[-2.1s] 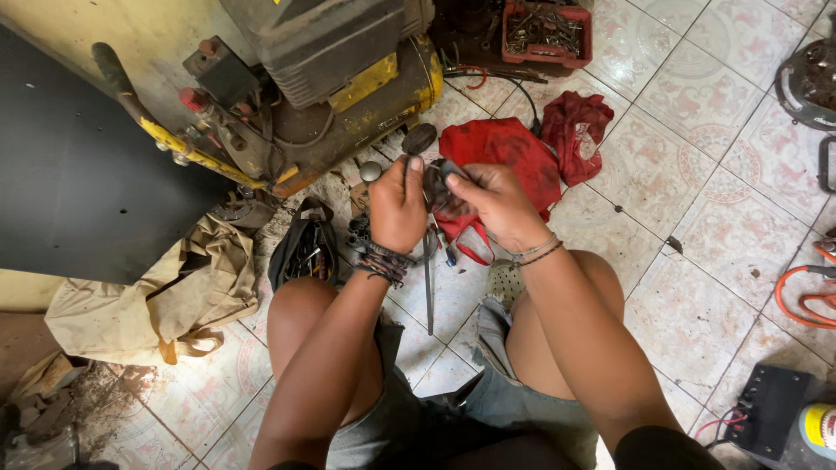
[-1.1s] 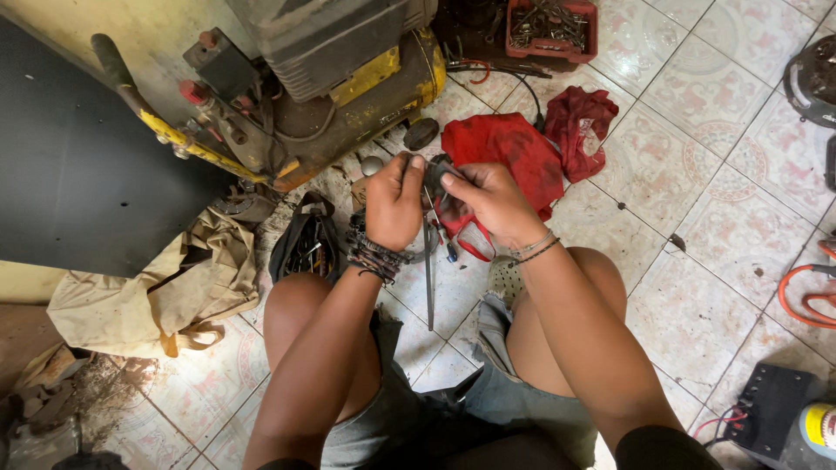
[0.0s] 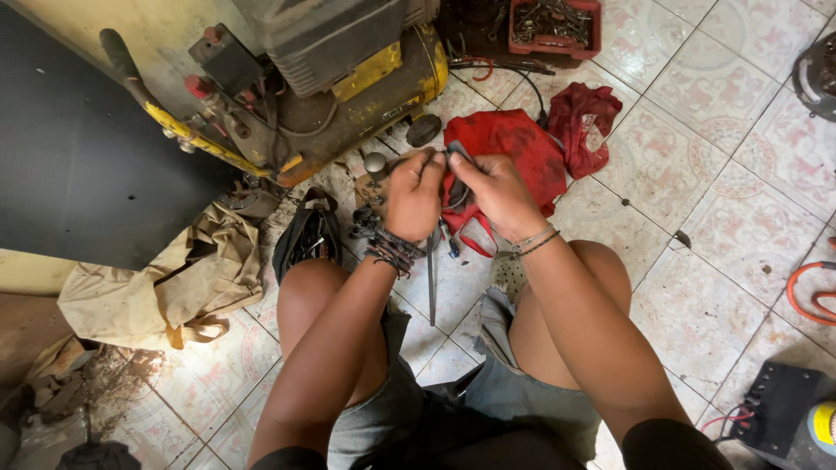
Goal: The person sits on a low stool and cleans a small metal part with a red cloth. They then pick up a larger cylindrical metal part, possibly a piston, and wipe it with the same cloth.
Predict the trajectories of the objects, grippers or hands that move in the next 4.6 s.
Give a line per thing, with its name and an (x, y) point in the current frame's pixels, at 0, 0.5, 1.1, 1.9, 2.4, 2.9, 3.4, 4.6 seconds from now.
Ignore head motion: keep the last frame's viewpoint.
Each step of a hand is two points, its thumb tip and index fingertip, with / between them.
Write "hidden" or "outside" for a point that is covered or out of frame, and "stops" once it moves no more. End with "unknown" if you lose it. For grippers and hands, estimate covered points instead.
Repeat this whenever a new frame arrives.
thin metal piston ring: (444, 178) (437, 183) (430, 202) (426, 251) (436, 232) (439, 206) (442, 217) (423, 250)
small dark gray sandpaper piece: (456, 153) (470, 149) (444, 174) (456, 225) (459, 221) (474, 203) (482, 201) hidden
stained bright red cloth bag: (509, 154) (509, 154) (509, 154) (509, 154) (509, 154) (509, 154) (509, 154) (502, 181)
left hand: (439, 162)/(443, 187) (424, 165)/(431, 178) (421, 203)/(426, 197) (427, 235)/(439, 238) (439, 234)/(440, 227) (434, 206)/(437, 212) (448, 216)/(445, 219) (478, 270)/(476, 273)
right hand: (451, 158)/(450, 182) (459, 154)/(454, 185) (439, 177)/(440, 196) (453, 228)/(451, 243) (453, 212)/(452, 228) (465, 210)/(467, 209) (467, 206)/(476, 213) (479, 239)/(480, 234)

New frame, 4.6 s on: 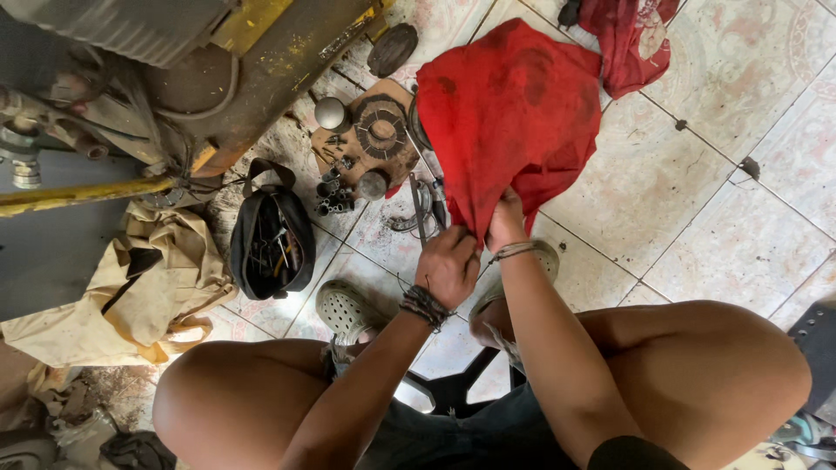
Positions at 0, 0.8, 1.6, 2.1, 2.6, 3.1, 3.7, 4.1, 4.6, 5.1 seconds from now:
stained bright red cloth bag: (509, 117) (528, 64) (513, 82) (524, 83) (520, 88) (521, 90) (508, 105) (511, 102) (516, 109) (520, 113)
left hand: (479, 256)/(476, 258) (436, 111)/(467, 103) (451, 139)/(419, 109) (476, 161)/(443, 112) (504, 211)/(489, 158) (444, 163)/(481, 116) (476, 196)/(460, 156) (489, 195)/(471, 155) (461, 128)/(471, 155) (406, 164)/(479, 154)
right hand: (478, 192)/(480, 184) (467, 154)/(459, 162) (480, 153)/(460, 158) (468, 162)/(464, 169) (480, 144)/(484, 152) (466, 161)/(444, 186) (447, 144)/(452, 156) (513, 126)/(504, 135) (446, 162)/(454, 175) (490, 176)/(491, 148)

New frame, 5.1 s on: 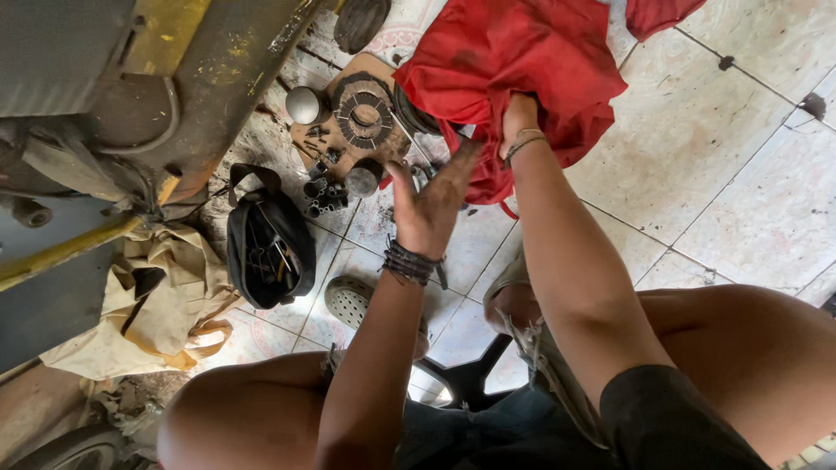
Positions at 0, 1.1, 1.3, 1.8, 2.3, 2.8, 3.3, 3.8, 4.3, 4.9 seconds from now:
thin metal piston ring: (395, 210) (395, 210) (395, 210) (395, 210) (395, 210) (395, 210) (395, 210) (395, 210) (395, 210) (419, 218)
stained bright red cloth bag: (516, 76) (499, 82) (492, 84) (494, 90) (478, 97) (472, 105) (438, 140) (432, 330) stops
cylindrical metal piston: (363, 179) (363, 179) (363, 179) (363, 179) (363, 179) (363, 179) (363, 179) (363, 179) (347, 199) (313, 236)
left hand: (383, 168)/(468, 138) (408, 155)/(451, 131) (417, 166)/(425, 118) (471, 207)/(453, 145) (465, 123)/(456, 146) (474, 137)/(481, 143) (405, 122)/(395, 132) (380, 212)/(349, 164) (376, 212)/(344, 191) (328, 227)/(314, 206)
right hand: (488, 147)/(487, 112) (453, 134)/(473, 102) (466, 144)/(485, 119) (425, 132)/(445, 117) (498, 132)/(464, 129) (477, 173)/(476, 170) (427, 218)/(443, 233) (434, 216)/(439, 219) (414, 240)/(418, 235) (436, 236)/(436, 221)

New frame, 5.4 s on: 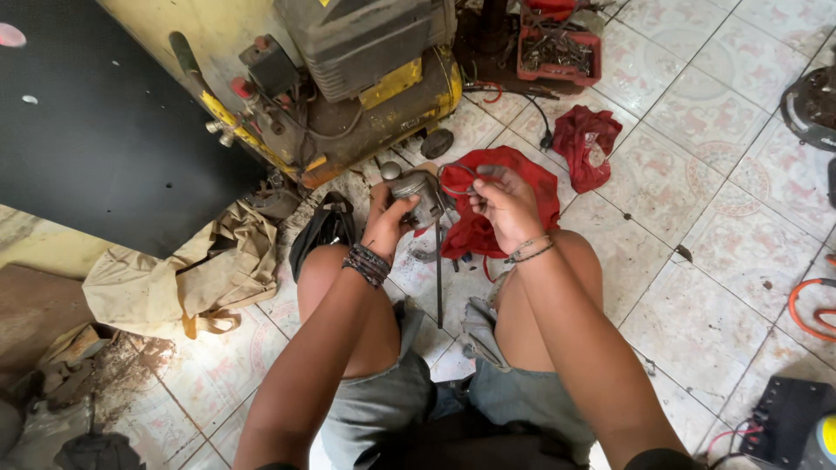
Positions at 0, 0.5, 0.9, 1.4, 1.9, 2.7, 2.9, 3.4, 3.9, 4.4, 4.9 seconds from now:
thin metal piston ring: (457, 179) (490, 164) (448, 172) (437, 175) (441, 177) (446, 165) (445, 165) (470, 160) (448, 190) (444, 201) (435, 192)
cylindrical metal piston: (419, 196) (420, 200) (423, 192) (430, 188) (431, 195) (433, 204) (427, 203) (423, 200) (432, 215) (436, 228) (429, 220)
left hand: (417, 205)/(407, 189) (440, 214)/(402, 177) (446, 208)/(411, 168) (446, 206)/(420, 165) (457, 213)/(421, 173) (426, 184)/(431, 179) (416, 179)/(432, 180) (420, 181)/(418, 169) (429, 189)/(440, 194) (438, 198)/(451, 216) (420, 184)/(449, 203)
right hand: (475, 191)/(480, 179) (510, 184)/(518, 172) (471, 186)/(475, 168) (457, 190)/(462, 168) (461, 193)/(456, 174) (461, 195)/(459, 168) (458, 196)/(465, 162) (470, 193)/(483, 156) (449, 222)/(455, 175) (452, 214)/(448, 188) (455, 207)/(456, 198)

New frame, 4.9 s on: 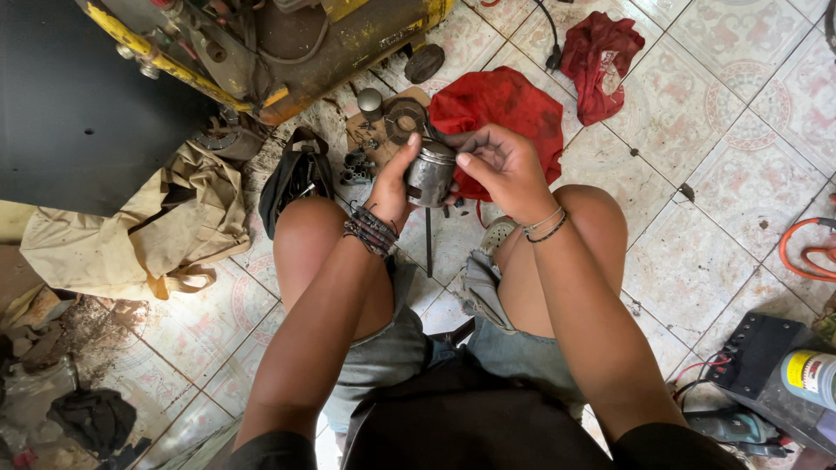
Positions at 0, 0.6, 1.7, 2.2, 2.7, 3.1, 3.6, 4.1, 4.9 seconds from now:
thin metal piston ring: (439, 151) (430, 151) (425, 152) (419, 151) (425, 154) (426, 153) (436, 162) (443, 169) (450, 176)
cylindrical metal piston: (431, 175) (423, 175) (422, 172) (417, 172) (422, 174) (422, 161) (433, 169) (442, 175) (448, 185)
left hand: (421, 141)/(454, 163) (403, 138)/(451, 164) (412, 151)/(432, 155) (397, 146)/(424, 153) (403, 152)/(437, 158) (437, 168)/(428, 144) (452, 186)/(430, 154) (457, 193)/(446, 148) (447, 185)/(455, 153)
right hand: (460, 165)/(461, 157) (456, 169)/(464, 163) (448, 167)/(451, 156) (442, 165)/(446, 152) (455, 161)/(454, 151) (449, 174)/(450, 168) (457, 189)/(461, 187) (459, 196)/(465, 191) (464, 200)/(467, 194)

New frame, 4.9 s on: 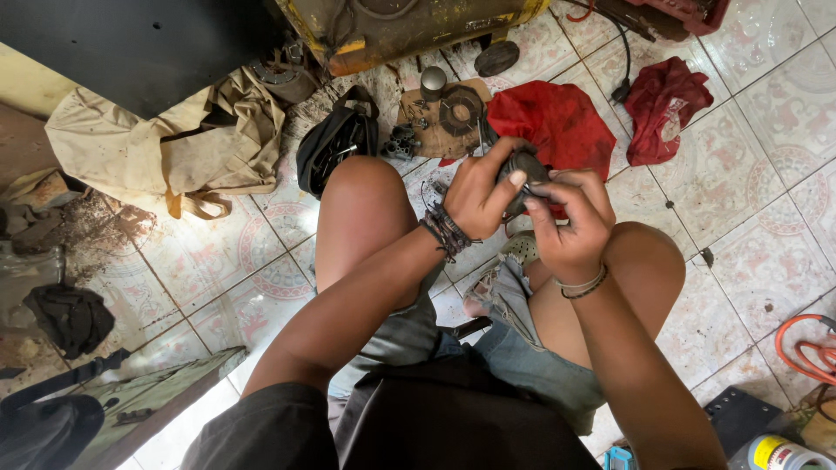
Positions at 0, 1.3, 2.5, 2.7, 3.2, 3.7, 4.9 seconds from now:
thin metal piston ring: (528, 172) (527, 166) (505, 138) (502, 132) (509, 146) (518, 160) (527, 159)
cylindrical metal piston: (521, 180) (518, 182) (498, 158) (496, 153) (500, 166) (505, 181) (504, 153)
left hand: (523, 180)/(536, 151) (514, 164)/(539, 149) (479, 127)/(513, 120) (473, 126)/(509, 117) (471, 128)/(514, 123) (479, 129)/(532, 140) (473, 126)/(489, 126)
right hand: (535, 200)/(539, 195) (542, 190)/(544, 182) (575, 167)/(571, 160) (544, 167)/(552, 148) (527, 163)/(541, 139) (526, 177)/(530, 135) (508, 194)/(545, 130)

